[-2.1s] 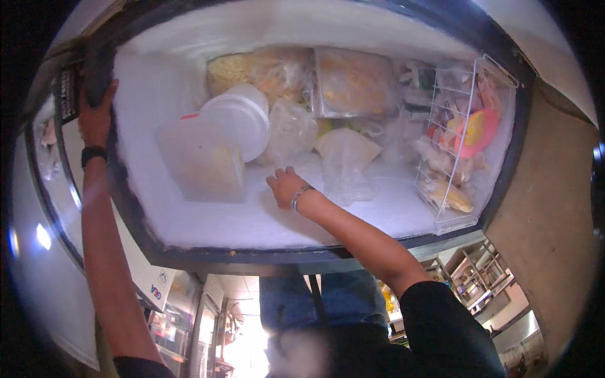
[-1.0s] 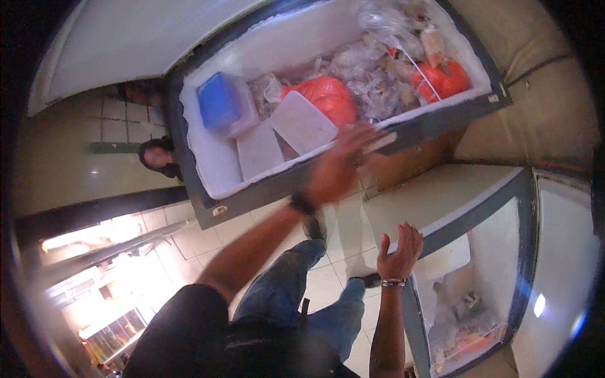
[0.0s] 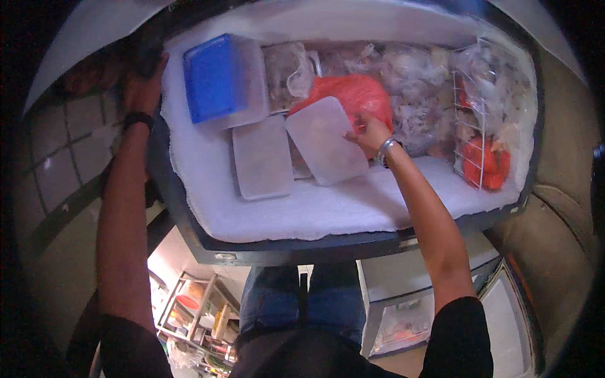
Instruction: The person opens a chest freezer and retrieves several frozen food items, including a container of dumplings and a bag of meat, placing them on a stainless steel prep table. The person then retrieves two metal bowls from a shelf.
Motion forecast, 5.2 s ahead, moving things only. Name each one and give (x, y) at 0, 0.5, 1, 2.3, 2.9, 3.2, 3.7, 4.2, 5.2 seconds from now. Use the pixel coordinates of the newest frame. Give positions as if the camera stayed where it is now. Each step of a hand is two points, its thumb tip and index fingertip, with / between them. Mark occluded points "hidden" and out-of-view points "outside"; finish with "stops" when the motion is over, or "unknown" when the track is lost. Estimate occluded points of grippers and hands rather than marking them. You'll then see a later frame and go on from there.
translucent lidded food container: (326, 141) (322, 142) (269, 173) (245, 166) stops
large red plastic bag of food: (354, 101) (354, 101) (354, 101) (341, 119) (346, 121) stops
clear plastic bag of frozen food: (416, 69) (416, 69) (416, 69) (416, 69) (416, 69) (408, 65) (404, 70) (479, 173) (287, 281)
left hand: (170, 56)/(145, 55) (164, 60)/(138, 59) (166, 63)/(146, 59) (164, 61)/(137, 61) (163, 66)/(146, 60) (161, 61)/(139, 62) (163, 63)/(133, 62) (165, 59)/(137, 56) (278, 316)/(276, 311)
right hand: (347, 135)/(357, 116) (336, 129)/(348, 120) (284, 152)/(301, 141) (321, 131)/(326, 92) (382, 132)/(371, 111) (413, 78)/(426, 57) (417, 95)/(420, 80) (510, 223)/(528, 185) (306, 334)/(332, 307)

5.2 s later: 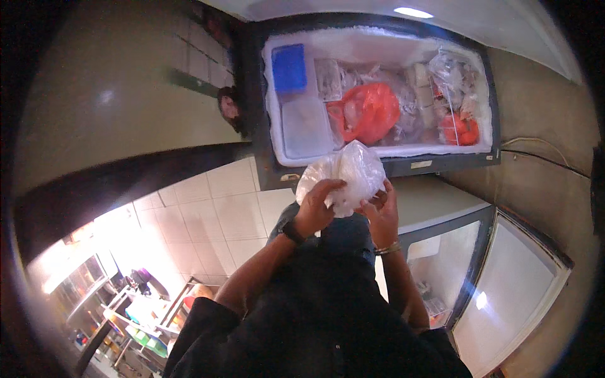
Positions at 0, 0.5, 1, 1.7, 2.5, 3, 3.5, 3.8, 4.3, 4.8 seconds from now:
clear plastic bag of frozen food: (344, 177) (360, 182) (350, 170) (352, 177) (354, 225) (356, 228) (353, 229) (350, 212) (365, 225) (368, 249)
left hand: (338, 204)/(343, 185) (328, 179)/(333, 168) (372, 211)/(363, 199) (316, 196)/(298, 187) (317, 249)/(296, 219) (354, 242)/(300, 216) (320, 225)/(297, 209) (314, 223)/(307, 221) (318, 229)/(302, 229) (324, 253)/(321, 253)
right hand: (367, 198)/(380, 179) (388, 152)/(390, 151) (388, 140)/(394, 132) (392, 128)/(391, 124) (369, 199)/(364, 188) (343, 197)/(326, 183) (357, 230)/(341, 225) (358, 217)/(359, 199) (391, 207)/(391, 185) (381, 233)/(361, 217)

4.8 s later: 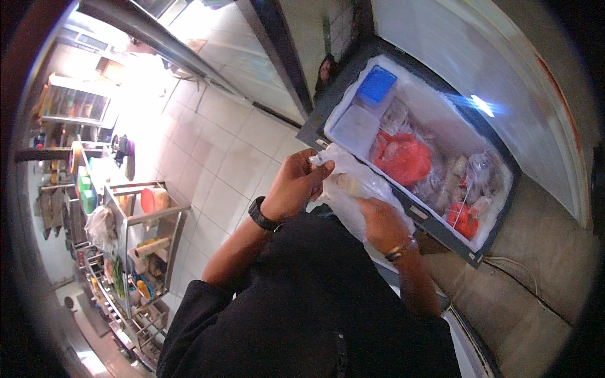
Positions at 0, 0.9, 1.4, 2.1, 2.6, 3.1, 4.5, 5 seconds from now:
clear plastic bag of frozen food: (359, 192) (186, 204) (124, 220) (112, 206) (122, 207) (121, 196) (82, 172) (84, 163)
small wrapped packet of pale frozen food: (348, 185) (208, 198) (133, 189) (99, 140) (79, 165) (75, 189) hidden hidden
left hand: (332, 162)/(326, 168) (137, 214)/(144, 218) (117, 224)/(120, 227) (114, 224)/(115, 227) (122, 212)/(124, 212) (108, 191)/(112, 192) (71, 165)/(75, 169) (76, 154)/(84, 159)
right hand: (365, 214)/(360, 190) (213, 200)/(202, 191) (129, 189)/(133, 178) (95, 133)/(99, 139) (75, 162)/(80, 166) (84, 194)/(83, 195) (84, 169)/(85, 176) (84, 177)/(86, 176)

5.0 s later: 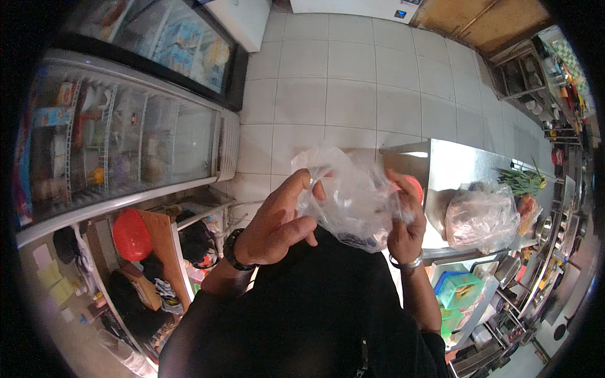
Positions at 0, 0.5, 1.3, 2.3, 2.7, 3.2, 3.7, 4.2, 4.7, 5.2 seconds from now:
clear plastic bag of frozen food: (346, 197) (315, 149) (327, 15) outside outside outside outside outside outside outside
left hand: (312, 217)/(327, 188) (217, 114)/(269, 106) outside outside outside outside outside outside outside outside
right hand: (399, 208)/(391, 205) (367, 176)/(364, 168) (338, 7)/(328, 0) outside outside outside outside outside outside outside

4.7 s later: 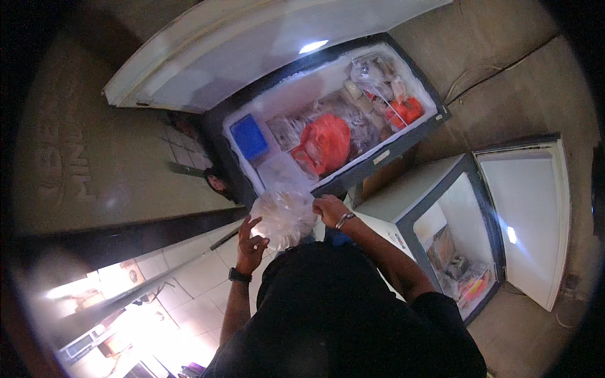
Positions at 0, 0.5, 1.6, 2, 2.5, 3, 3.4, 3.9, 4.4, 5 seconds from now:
clear plastic bag of frozen food: (284, 217) (289, 206) (337, 103) (334, 92) (334, 92) (334, 92) hidden hidden hidden hidden
stained chest freezer lid with orange tape: (269, 38) (269, 38) (269, 38) (269, 38) (291, 22) (335, 77) (355, 113) (385, 116) stops
left hand: (269, 240)/(265, 240) (288, 208)/(284, 198) (332, 94)/(335, 86) (379, 60)/(378, 41) outside (304, 152)/(299, 119) (375, 195)/(379, 171) (441, 185)/(434, 164) (449, 180)/(450, 156) (448, 179)/(445, 157)
right hand: (315, 211)/(315, 209) (329, 219)/(328, 207) (375, 294)/(375, 295) (370, 287)/(371, 286) (363, 300)/(365, 298) (358, 318)/(358, 317) (382, 341)/(384, 340) (449, 312)/(448, 310) (433, 258)/(430, 258) (427, 257)/(424, 255)

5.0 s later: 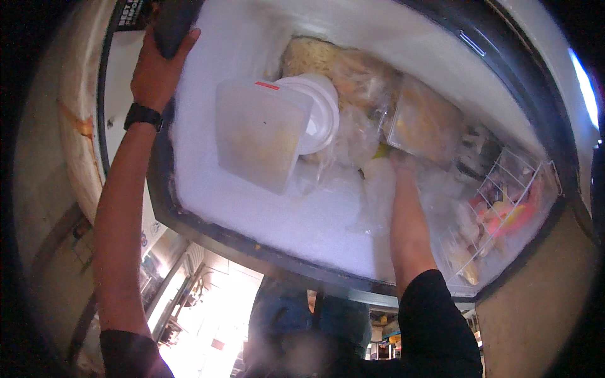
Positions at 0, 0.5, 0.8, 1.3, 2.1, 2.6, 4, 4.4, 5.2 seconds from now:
plastic-wrapped metal tray of food: (426, 123) (428, 123) (425, 121) (428, 122) (430, 183) (83, 135) (54, 123) stops
clear container of yellow-orange food: hidden hidden hidden hidden hidden hidden (411, 115) (411, 115) (419, 142)
left hand: (199, 35)/(154, 23) (194, 43)/(156, 23) (196, 32)/(156, 21) (199, 33)/(160, 18) (179, 25)/(172, 17) (160, 225)/(168, 212) (167, 53)/(144, 39) (154, 61)/(134, 46) (177, 54)/(152, 37)
right hand: (412, 145)/(407, 142) (416, 144)/(411, 137) (416, 147)/(411, 140) (415, 146)/(408, 140) (416, 184)/(408, 174) (111, 140)/(120, 118) (411, 140)/(414, 140) (400, 132)/(402, 133) (418, 167)/(417, 164)

